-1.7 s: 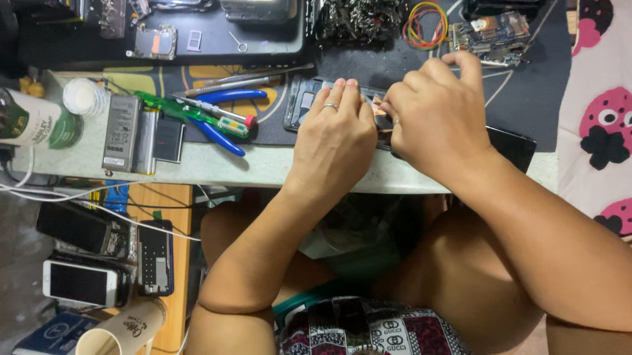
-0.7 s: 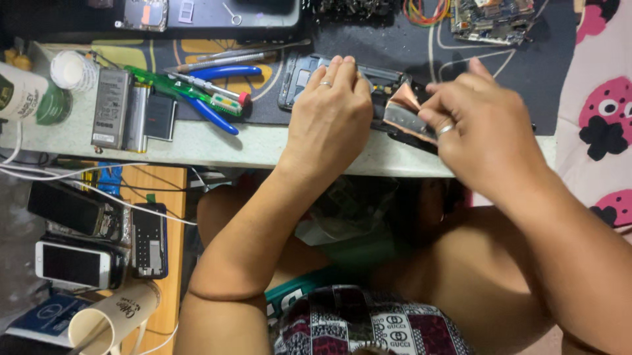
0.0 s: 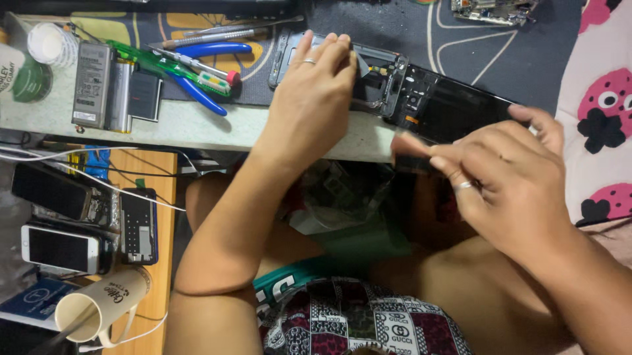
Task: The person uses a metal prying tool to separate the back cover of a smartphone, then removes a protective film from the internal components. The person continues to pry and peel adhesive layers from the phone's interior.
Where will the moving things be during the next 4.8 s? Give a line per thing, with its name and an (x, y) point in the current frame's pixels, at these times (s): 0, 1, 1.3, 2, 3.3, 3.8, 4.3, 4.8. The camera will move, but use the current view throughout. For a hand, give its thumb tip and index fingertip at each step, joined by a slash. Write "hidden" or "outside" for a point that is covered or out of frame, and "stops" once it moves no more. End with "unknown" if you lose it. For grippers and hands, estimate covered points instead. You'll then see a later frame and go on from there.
opened smartphone chassis with circuit board: (336, 72) (353, 72) (350, 72) (350, 81) (343, 69) (351, 68) (343, 67) (352, 64)
copper-coloured protective film: (413, 153) (353, 197) (354, 190) hidden hidden hidden hidden hidden
plastic card with QR code: (357, 65) (359, 56) (359, 58) (301, 59) (228, 37) (252, 54) (239, 37) (253, 33)
black phone panel: (456, 110) (456, 110) (456, 110) (473, 118) (468, 101) (480, 102) (493, 103) (493, 103)
left hand: (345, 82)/(351, 52) (339, 102)/(364, 69) (339, 99)/(364, 71) (269, 79)/(281, 63) (267, 80)/(235, 55) (279, 93)/(248, 62) (267, 85)/(242, 56) (270, 81)/(260, 58)
right hand: (444, 161)/(443, 157) (387, 207)/(379, 199) (357, 174)/(361, 152) (453, 148)/(471, 103) (392, 134)/(401, 47) (390, 135)/(400, 50) (395, 102)/(398, 46) (409, 67)/(404, 35)

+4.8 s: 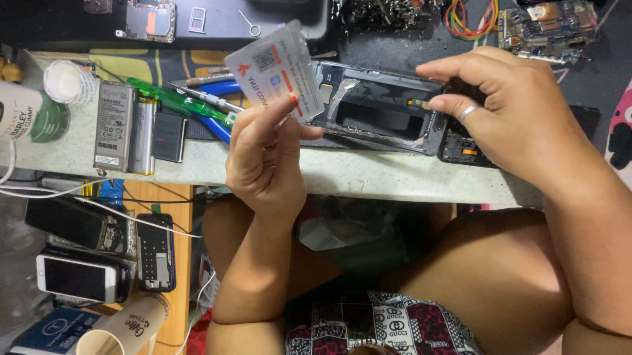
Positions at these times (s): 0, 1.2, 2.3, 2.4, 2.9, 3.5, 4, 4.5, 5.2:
opened smartphone chassis with circuit board: (380, 108) (364, 114) (389, 109) (388, 110) (369, 111) (371, 110) (375, 107) (381, 109) (374, 112)
plastic card with QR code: (276, 77) (232, 83) (226, 76) (227, 75) (240, 76) (240, 73) (241, 74) (252, 78) (265, 77)
left hand: (293, 122)/(285, 103) (264, 129)/(243, 107) (260, 130)/(232, 109) (261, 130)/(233, 109) (268, 131)/(245, 109) (270, 125)/(251, 105) (271, 124)/(253, 107) (273, 128)/(261, 109) (282, 123)/(270, 109)
right hand: (434, 103)/(429, 72) (420, 147)/(416, 139) (437, 83)/(424, 77) (435, 83)/(423, 71) (418, 92)/(423, 77) (407, 109)/(411, 93) (388, 156)/(392, 120) (392, 155)/(397, 122) (400, 137)/(405, 114)

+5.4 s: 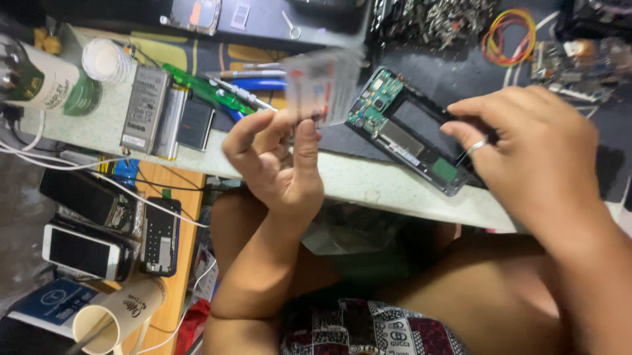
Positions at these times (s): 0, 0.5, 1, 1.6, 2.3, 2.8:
opened smartphone chassis with circuit board: (415, 130) (421, 134) (419, 135) (420, 138) (412, 130) (398, 128)
plastic card with QR code: (322, 88) (275, 74) (272, 84) stops
left hand: (310, 126)/(271, 108) (241, 91)/(253, 59) (360, 133)/(367, 117) (356, 132)/(363, 114) (368, 141)/(361, 132) (305, 140)/(315, 138)
right hand: (449, 128)/(459, 109) (455, 129)/(461, 111) (455, 130)/(456, 111) (453, 125)/(453, 104) (442, 117)/(439, 98) (453, 122)/(466, 118)

